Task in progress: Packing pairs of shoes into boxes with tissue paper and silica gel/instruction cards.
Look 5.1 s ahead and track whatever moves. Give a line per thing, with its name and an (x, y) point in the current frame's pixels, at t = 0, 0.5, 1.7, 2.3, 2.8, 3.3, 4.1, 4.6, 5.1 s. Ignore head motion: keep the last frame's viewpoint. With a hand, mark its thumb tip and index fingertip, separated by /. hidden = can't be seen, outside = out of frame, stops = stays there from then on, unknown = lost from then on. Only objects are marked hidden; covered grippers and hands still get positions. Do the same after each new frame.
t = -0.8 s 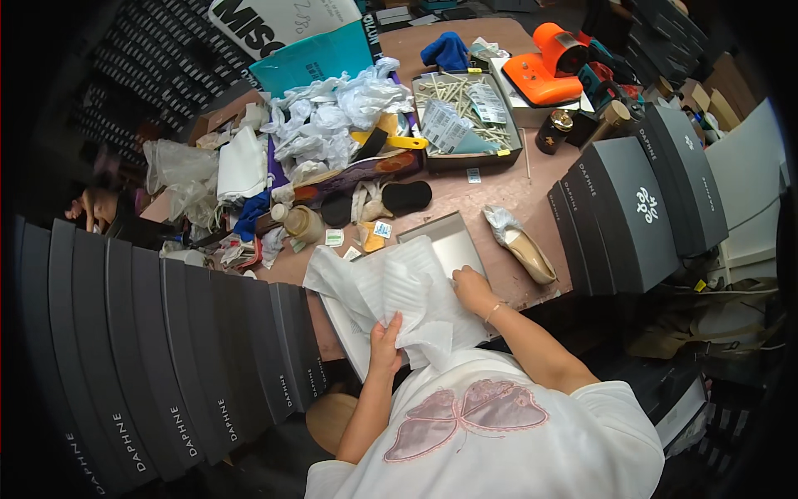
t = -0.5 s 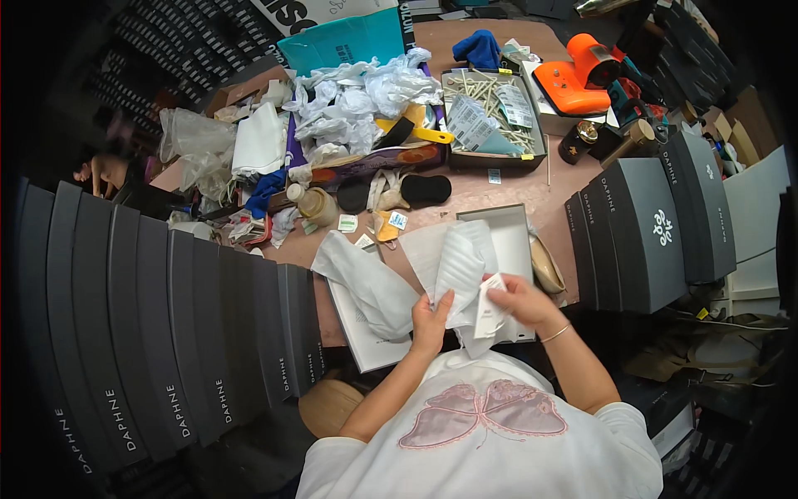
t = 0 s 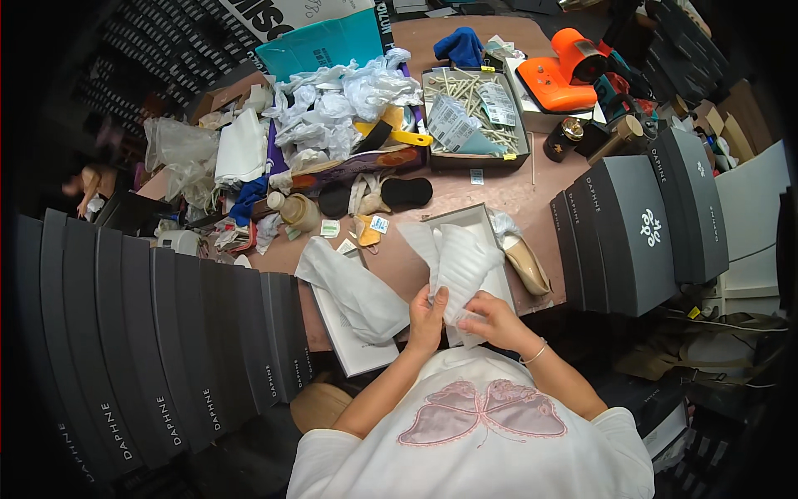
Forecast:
white foam wrapping sheet: (454, 268) (440, 266) (447, 283) (467, 268) (473, 271) (463, 278) stops
beige high-heeled shoe: (520, 254) (520, 254) hidden hidden (523, 243) (536, 245) (376, 368) (410, 359) (424, 320)
white fabric shoe bag: (353, 291) (353, 291) (353, 291) (353, 291) (353, 291) (344, 296) (309, 327) (336, 340) (416, 321)
white instruction card with silica gel packet: (470, 319) (481, 311) hidden (517, 275) (422, 267) stops
left hand: (441, 289)/(447, 287) (427, 284)/(440, 291) (373, 296)/(380, 288) (449, 269)/(453, 259) (438, 304)/(439, 287) (316, 291)/(306, 281) (352, 334)/(355, 323) (364, 338)/(362, 322) (453, 416)/(455, 392)
right hand: (469, 320)/(468, 307) (480, 316)/(482, 309) (448, 308)/(448, 290) (518, 270)/(514, 255) (535, 268)/(535, 248) (546, 286)/(547, 261) (415, 372)/(407, 354) (468, 333)/(433, 341) (423, 342)/(418, 314)

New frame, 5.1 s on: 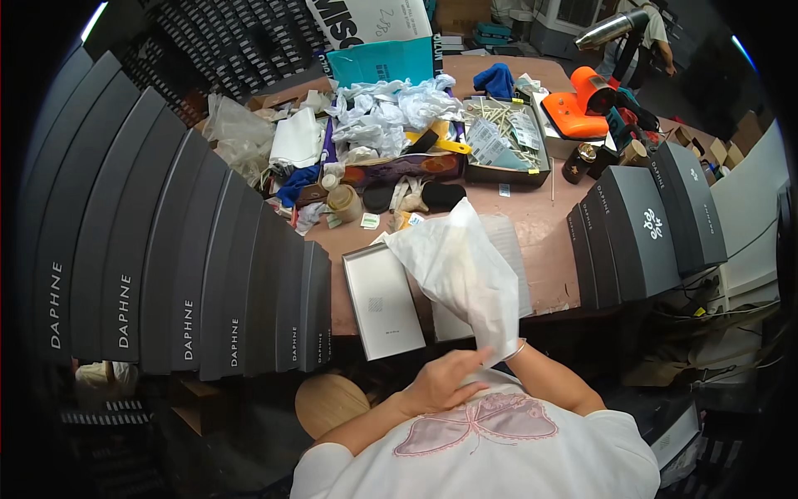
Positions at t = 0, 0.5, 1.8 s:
white foam wrapping sheet: (506, 256) (506, 256) (457, 273)
beige high-heeled shoe: (466, 277) (438, 306) hidden
white fabric shoe bag: (461, 272) (425, 308) hidden
dark grey shoebox lid with white interior: (383, 302) (383, 302) (395, 264)
left hand: (482, 381)/(488, 349) (382, 326)/(371, 275) (391, 326)/(401, 320)
right hand: (457, 311)/(454, 286) (487, 331)/(477, 296) (469, 284)/(477, 245)

